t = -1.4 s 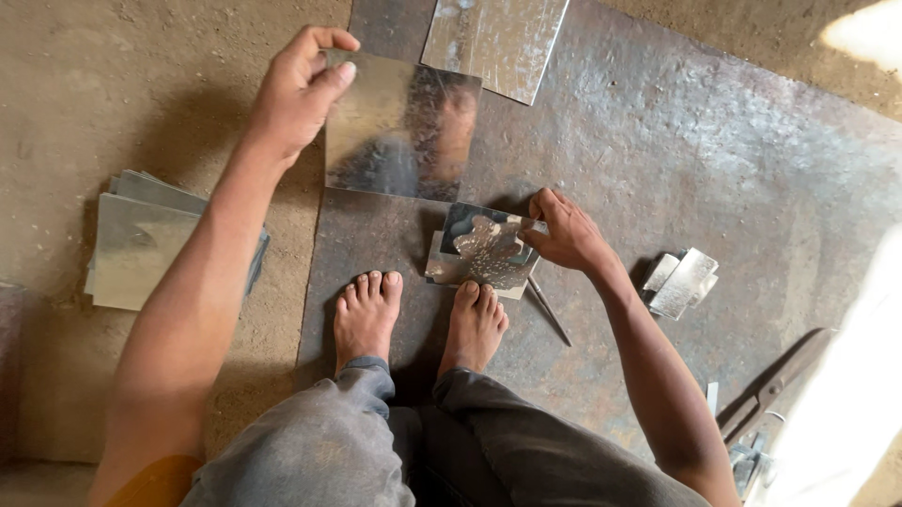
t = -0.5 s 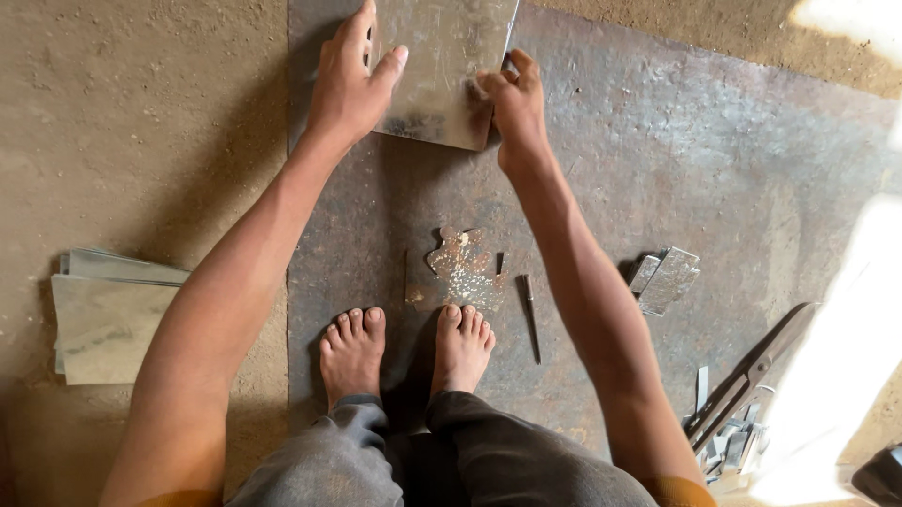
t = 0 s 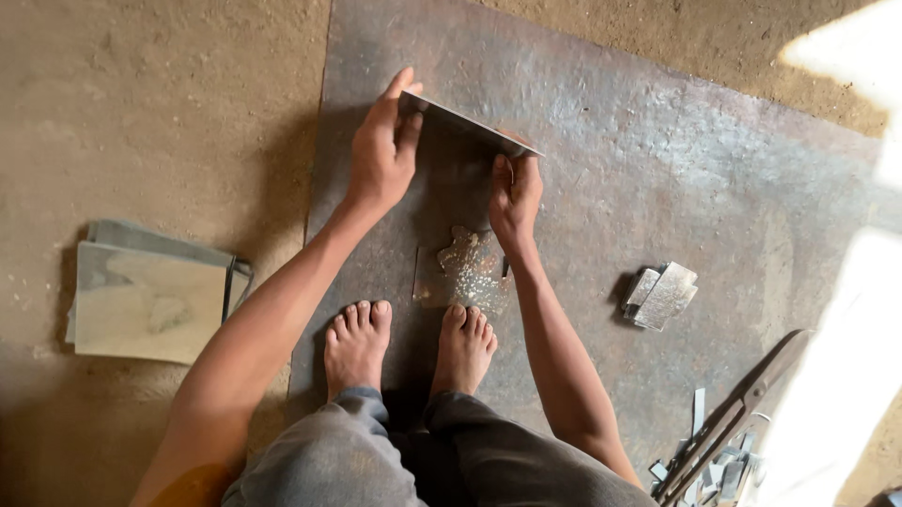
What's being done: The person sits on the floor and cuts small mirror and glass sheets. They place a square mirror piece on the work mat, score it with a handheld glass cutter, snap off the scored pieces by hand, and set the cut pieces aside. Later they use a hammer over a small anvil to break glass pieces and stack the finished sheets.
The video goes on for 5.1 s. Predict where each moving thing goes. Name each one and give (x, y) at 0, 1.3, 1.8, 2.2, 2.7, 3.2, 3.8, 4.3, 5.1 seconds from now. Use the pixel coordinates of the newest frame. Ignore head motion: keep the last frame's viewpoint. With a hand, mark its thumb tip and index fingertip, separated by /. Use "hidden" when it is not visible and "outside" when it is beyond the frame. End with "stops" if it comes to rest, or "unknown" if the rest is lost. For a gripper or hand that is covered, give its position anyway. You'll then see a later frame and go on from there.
square shiny metal sheet: (469, 124) (145, 291) (145, 291) (145, 291) (145, 291) (145, 291) hidden hidden hidden
rusty speckled metal template: (464, 272) (302, 333) outside outside outside hidden hidden hidden hidden
thin pointed scribing tool: hidden hidden hidden (510, 246) outside hidden hidden hidden hidden
left hand: (414, 112)/(408, 67) (295, 327)/(277, 293) (49, 390)/(84, 363) (394, 290)/(395, 262) outside (236, 38)/outside unknown
right hand: (505, 152)/(504, 135) (418, 241)/(417, 211) (500, 258)/(507, 237) (500, 279)/(507, 265) (433, 268)/(431, 249) (576, 260)/(571, 241) outside outside unknown

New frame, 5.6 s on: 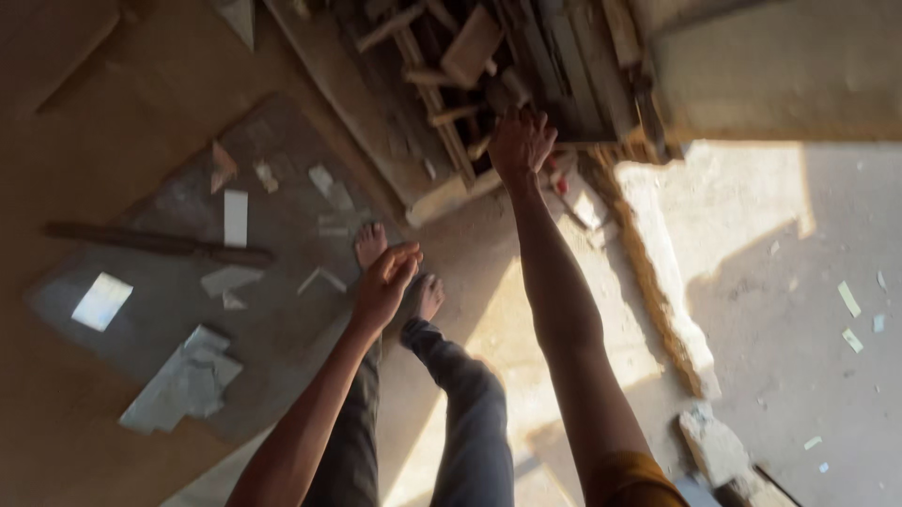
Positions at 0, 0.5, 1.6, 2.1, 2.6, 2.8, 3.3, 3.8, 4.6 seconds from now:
small pointed iron stake anvil: hidden hidden (387, 245) (377, 235) (394, 233) (381, 219) (333, 199) (208, 134) (150, 33)
wooden-handled cross-peen hammer: hidden hidden hidden hidden (514, 143) (519, 158) (378, 222) (244, 137) (180, 58)
long-handled dark hammer: hidden hidden (528, 153) (521, 125) (521, 125) (521, 125) (521, 125) (521, 125) hidden
left hand: (422, 249)/(425, 231) (484, 134)/(475, 131) (411, 223)/(414, 237) (398, 207)/(408, 219) (414, 212)/(428, 221) (395, 192)/(416, 194) (332, 173)/(353, 173) (199, 111)/(219, 114) (160, 1)/(188, 8)
right hand: (495, 102)/(510, 91) (513, 97)/(523, 112) (549, 218)/(543, 231) (551, 180)/(561, 157) (518, 144)/(532, 155) (550, 184)/(554, 199) (394, 241)/(393, 231) (244, 23)/outside outside

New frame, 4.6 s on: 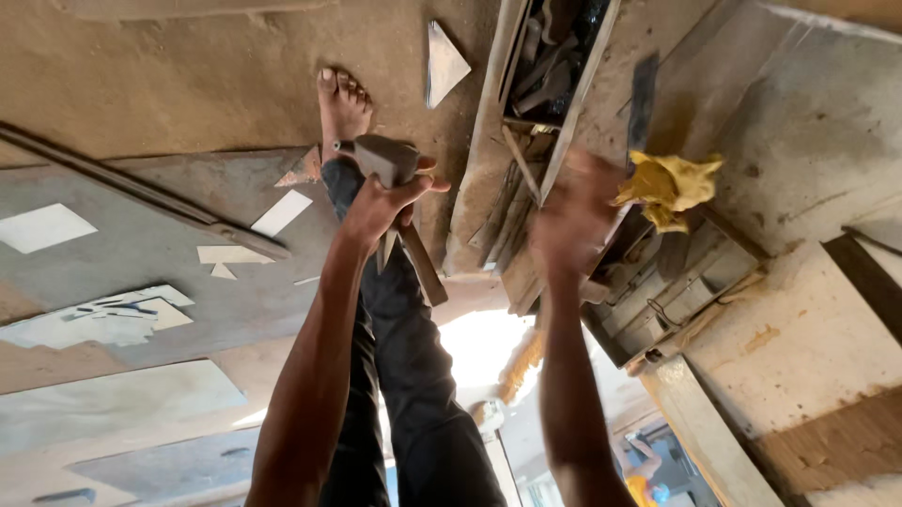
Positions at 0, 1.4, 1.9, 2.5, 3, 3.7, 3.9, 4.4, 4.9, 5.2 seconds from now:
small pointed iron stake anvil: (386, 176) (403, 64) (372, 82) (359, 69) (351, 89) (117, 312) outside outside outside outside
wooden-handled cross-peen hammer: (413, 242) (412, 141) (381, 153) (369, 144) (361, 174) (177, 388) outside outside outside outside
crumpled yellow cloth: (668, 186) (659, 152) (659, 152) (659, 152) (659, 152) (659, 152) hidden hidden hidden hidden
short steel punch: hidden (441, 100) (401, 130) (389, 119) (381, 139) hidden hidden hidden hidden hidden
left hand: (428, 182)/(432, 167) (443, 76)/(442, 82) (412, 103)/(411, 97) (401, 89)/(398, 83) (391, 113)/(389, 107) (116, 275)/(139, 245) outside outside outside outside
right hand: (570, 180)/(580, 145) (462, 86)/(459, 95) (564, 16)/(575, 33) outside outside unknown

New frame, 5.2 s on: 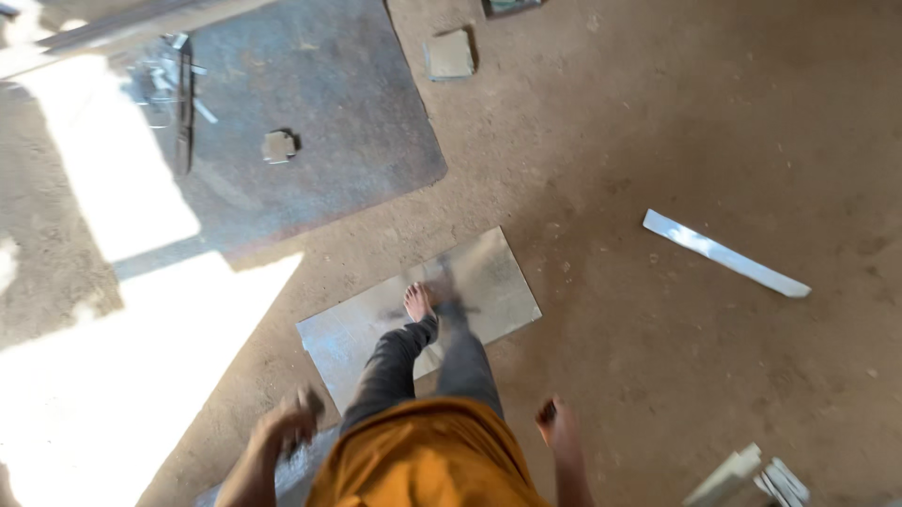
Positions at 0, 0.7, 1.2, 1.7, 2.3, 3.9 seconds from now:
small pointed iron stake anvil: (302, 414) (414, 109) (430, 171) (452, 171) (454, 173) (453, 186)
wooden-handled cross-peen hammer: (374, 321) (410, 49) (460, 160) (473, 154) (497, 201) hidden
left hand: (317, 420)/(315, 425) (417, 91)/(415, 87) (439, 155)/(447, 158) (426, 154)/(440, 158) (437, 166)/(446, 160) (430, 180)/(438, 172)
right hand: (557, 383)/(549, 394) (438, 149)/(429, 150) (424, 180)/(428, 177) (452, 173)/(461, 170) (470, 196)/(477, 180) unknown

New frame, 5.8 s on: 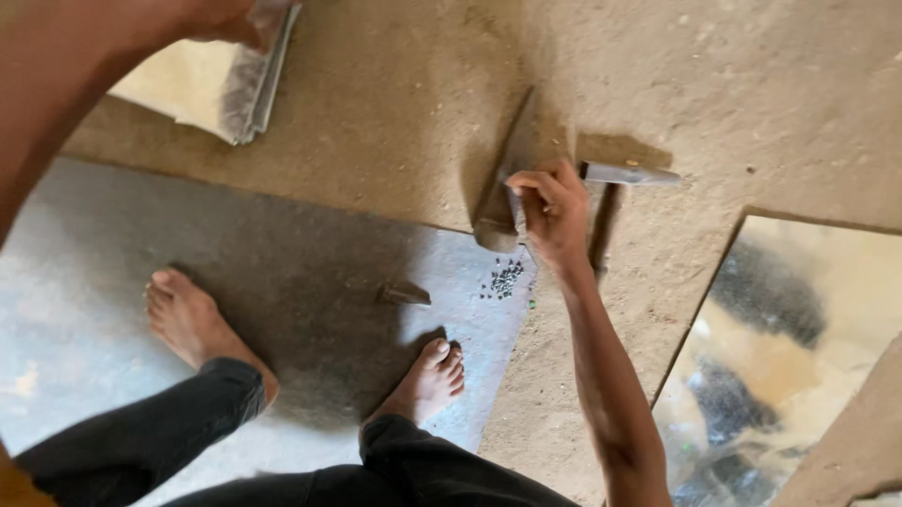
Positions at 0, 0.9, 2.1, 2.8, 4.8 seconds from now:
square shiny metal sheet: (197, 70) (506, 112) (507, 125) (509, 116) (523, 152)
short steel punch: (404, 294) (404, 294) (397, 303) (525, 157) (426, 179)
right hand: (525, 186)/(514, 184) (554, 143)/(553, 168) (532, 170)/(535, 166) (590, 211)/(611, 199) (526, 277)/(528, 268)

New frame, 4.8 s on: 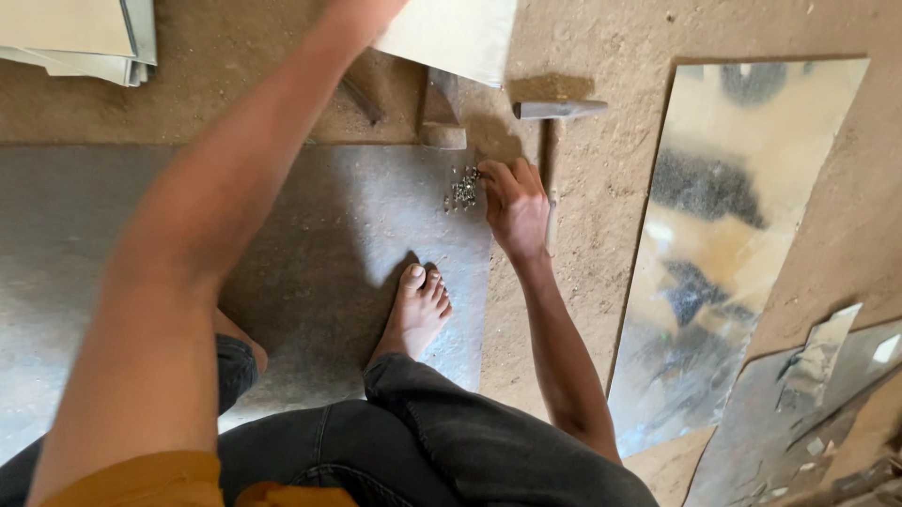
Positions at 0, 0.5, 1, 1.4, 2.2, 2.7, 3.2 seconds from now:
square shiny metal sheet: (451, 31) (538, 4) (493, 26) (504, 37) (509, 36) (494, 14) (494, 14)
wooden-handled cross-peen hammer: (551, 145) (551, 145) (551, 145) (551, 145) (551, 145) (559, 152) (535, 111)
short steel punch: (361, 100) (366, 105) (372, 110) (460, 43) (459, 47) (468, 56) (466, 60)
left hand: outside/(429, 17) (463, 34)/(460, 27) (383, 82)/(382, 68) (438, 33)/(441, 41) (453, 45)/(456, 42) (457, 70)/(468, 47) (459, 82)/(470, 57)
right hand: (486, 178)/(485, 168) (506, 182)/(497, 185) (466, 76)/(468, 62) (481, 65)/(474, 77) (481, 69)/(476, 74) (548, 220)/(559, 211) (565, 192)/(577, 181)

